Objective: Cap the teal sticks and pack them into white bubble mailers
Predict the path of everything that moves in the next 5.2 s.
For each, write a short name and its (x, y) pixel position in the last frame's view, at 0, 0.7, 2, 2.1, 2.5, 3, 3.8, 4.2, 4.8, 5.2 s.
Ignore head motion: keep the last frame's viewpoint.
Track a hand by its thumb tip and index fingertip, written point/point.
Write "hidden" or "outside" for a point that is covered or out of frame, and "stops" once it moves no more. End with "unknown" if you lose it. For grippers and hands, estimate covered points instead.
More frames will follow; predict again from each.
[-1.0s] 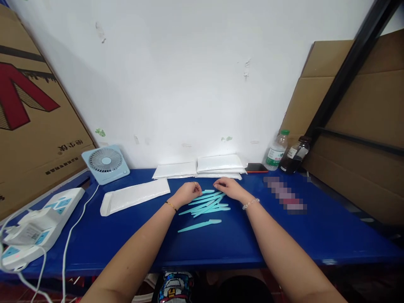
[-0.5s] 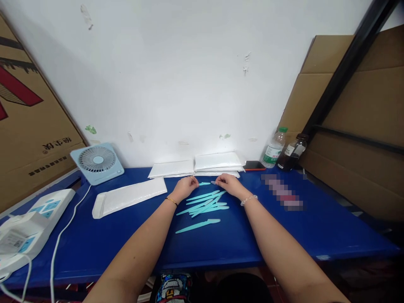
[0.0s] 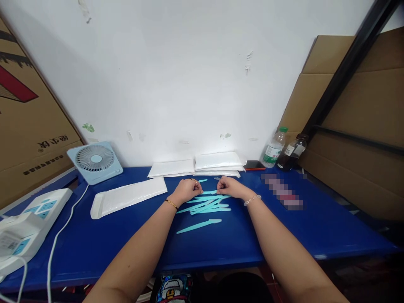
left hand: (203, 193)/(200, 194) (204, 191)/(201, 189) (201, 197)/(199, 196) (200, 193)/(199, 195) (192, 185)/(193, 183) (199, 197)/(198, 198) (206, 205)/(203, 202) (198, 192)/(195, 192) (202, 201)/(200, 202) (199, 192)/(197, 195)
right hand: (218, 193)/(219, 192) (225, 201)/(226, 196) (216, 196)/(218, 196) (216, 194)/(219, 195) (219, 185)/(219, 184) (212, 194)/(214, 194) (220, 204)/(222, 201) (224, 185)/(224, 184) (222, 189)/(223, 191) (220, 190)/(222, 192)

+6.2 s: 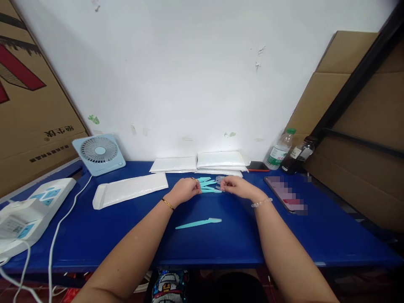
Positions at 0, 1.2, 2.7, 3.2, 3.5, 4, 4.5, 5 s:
teal stick: (199, 223) (206, 195) (201, 192) (203, 197) (202, 197) (204, 197) (201, 203) (201, 203)
right hand: (221, 190)/(221, 191) (217, 196)/(216, 194) (225, 188)/(221, 184) (222, 196)/(218, 195) (221, 196)/(217, 197) (221, 196)/(214, 188) (228, 183)/(226, 182) (222, 190)/(222, 189)

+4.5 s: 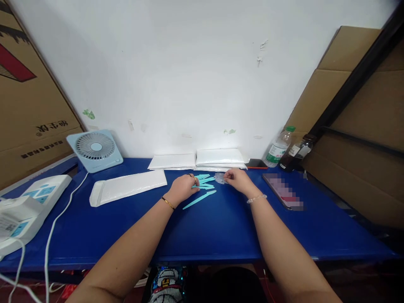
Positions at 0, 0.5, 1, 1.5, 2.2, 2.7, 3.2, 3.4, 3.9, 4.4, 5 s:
right hand: (228, 180)/(225, 180) (221, 187)/(221, 186) (213, 190)/(214, 190) (227, 180)/(228, 181) (221, 185)/(221, 186) (222, 186)/(222, 187) (219, 176)/(221, 179) (218, 179)/(221, 181) (217, 187)/(217, 189) (214, 186)/(213, 187) (229, 175)/(227, 175)

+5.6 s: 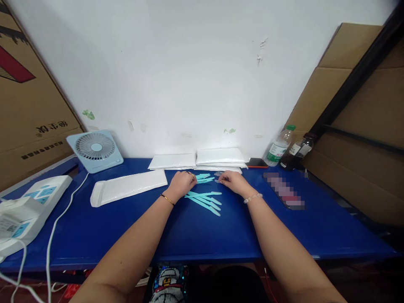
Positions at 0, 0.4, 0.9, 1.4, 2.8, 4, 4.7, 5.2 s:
right hand: (222, 181)/(220, 182) (221, 182)/(221, 184) (221, 183)/(220, 185) (215, 186)/(214, 188) (220, 182)/(218, 182) (222, 183)/(221, 182) (219, 182)/(217, 182) (231, 173)/(227, 172)

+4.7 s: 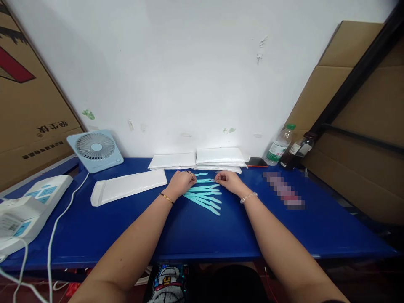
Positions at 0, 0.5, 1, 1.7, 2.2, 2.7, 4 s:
bunch of teal sticks: (204, 196) (204, 196) (204, 196) (204, 196) (204, 196) (204, 196) (206, 170)
left hand: (193, 181)/(193, 184) (195, 181)/(195, 180) (193, 180)/(193, 183) (196, 180)/(196, 177) (191, 180)/(191, 180) (196, 181)/(195, 182) (189, 159)/(183, 146)
right hand: (218, 181)/(216, 182) (230, 172)/(227, 171) (220, 179)/(218, 180) (219, 175)/(216, 174) (218, 177)/(218, 179) (212, 180)/(210, 182) (204, 180)/(203, 181)

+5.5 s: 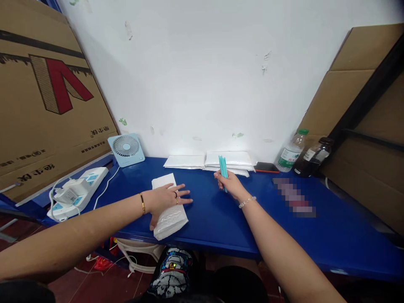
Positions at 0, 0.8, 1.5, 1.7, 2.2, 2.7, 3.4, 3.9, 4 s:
white bubble mailer: (169, 207) (172, 212) (203, 187) (200, 186) (198, 185) (206, 179) (226, 155) stops
white bubble mailer: (185, 161) (185, 161) (185, 161) (185, 161) (185, 161) (185, 161) (184, 159) (194, 175) (199, 186)
left hand: (160, 223)/(191, 202) (177, 228)/(187, 206) (217, 180)/(209, 162) (212, 180)/(203, 162) (208, 196)/(191, 161) (193, 192)/(200, 175) (183, 159)/(184, 157) (185, 176)/(191, 175) (189, 189)/(194, 183)
right hand: (215, 174)/(217, 177) (217, 179)/(220, 182) (210, 158)/(214, 161) (207, 152)/(206, 155) (194, 184)/(205, 155) (222, 173)/(230, 181) (241, 152)/(245, 155) (214, 178)/(207, 171) (216, 184)/(209, 184)

